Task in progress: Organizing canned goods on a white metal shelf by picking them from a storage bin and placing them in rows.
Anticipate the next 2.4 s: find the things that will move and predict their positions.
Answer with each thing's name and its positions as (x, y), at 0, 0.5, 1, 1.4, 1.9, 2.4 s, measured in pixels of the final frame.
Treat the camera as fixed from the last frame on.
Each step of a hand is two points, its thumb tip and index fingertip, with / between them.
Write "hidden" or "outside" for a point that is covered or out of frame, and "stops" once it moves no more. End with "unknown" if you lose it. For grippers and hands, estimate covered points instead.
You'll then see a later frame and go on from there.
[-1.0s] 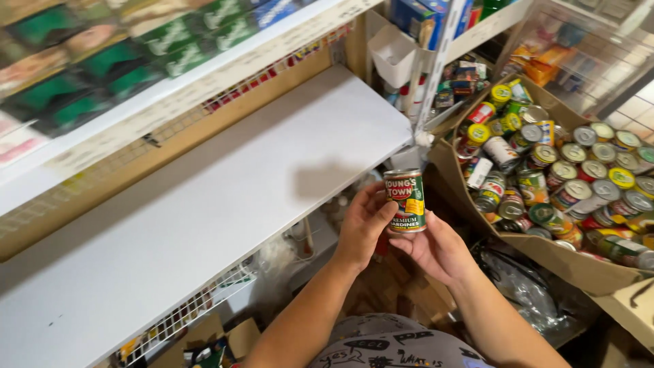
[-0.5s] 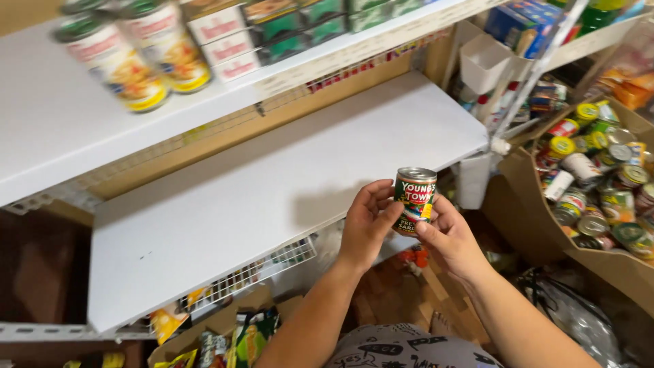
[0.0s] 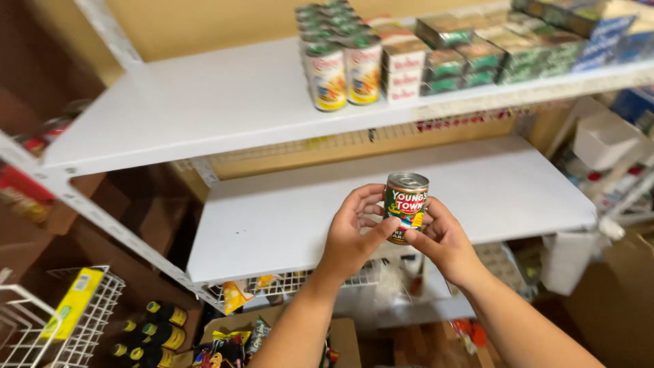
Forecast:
Young's Town sardine can: (405, 206) (312, 125) (286, 77) (285, 51) (286, 34) (288, 31)
left hand: (396, 223)/(386, 190) (322, 137)/(296, 98) (291, 78)/(271, 55) (288, 55)/(265, 38) (286, 48)/(271, 28) (290, 46)/(275, 28)
right hand: (406, 232)/(404, 199) (343, 156)/(338, 119) (341, 60)/(329, 40) (328, 22)/(317, 7) (322, 13)/(318, 6) (328, 6)/(316, 1)

